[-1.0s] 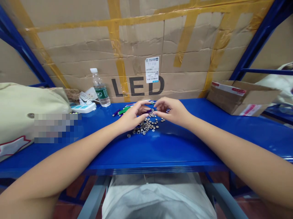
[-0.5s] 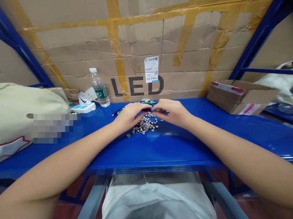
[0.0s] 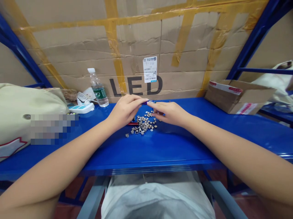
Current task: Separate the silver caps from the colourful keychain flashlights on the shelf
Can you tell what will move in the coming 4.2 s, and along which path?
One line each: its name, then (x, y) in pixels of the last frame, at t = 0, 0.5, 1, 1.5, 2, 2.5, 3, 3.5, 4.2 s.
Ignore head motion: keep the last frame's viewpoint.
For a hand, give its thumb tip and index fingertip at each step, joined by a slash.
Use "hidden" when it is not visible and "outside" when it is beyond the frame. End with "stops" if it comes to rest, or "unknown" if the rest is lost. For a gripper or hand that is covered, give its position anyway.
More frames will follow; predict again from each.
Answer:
blue keychain flashlight: hidden (129, 121) (129, 121) (137, 119) (145, 116) (154, 104) (158, 108) stops
left hand: (140, 105)/(148, 100) (138, 105)/(147, 103) (134, 111)/(142, 112) (139, 119)/(140, 121) (145, 118)/(151, 111) (146, 117)/(150, 104) (146, 121)/(151, 110) (146, 123)/(150, 113) (146, 123)/(150, 117)
right hand: (153, 113)/(145, 104) (153, 117)/(143, 105) (154, 115)/(150, 115) (155, 117)/(151, 117) (150, 119)/(147, 115) (155, 107)/(153, 108) (152, 109)/(154, 112) (155, 107)/(157, 109) (155, 109)/(157, 110)

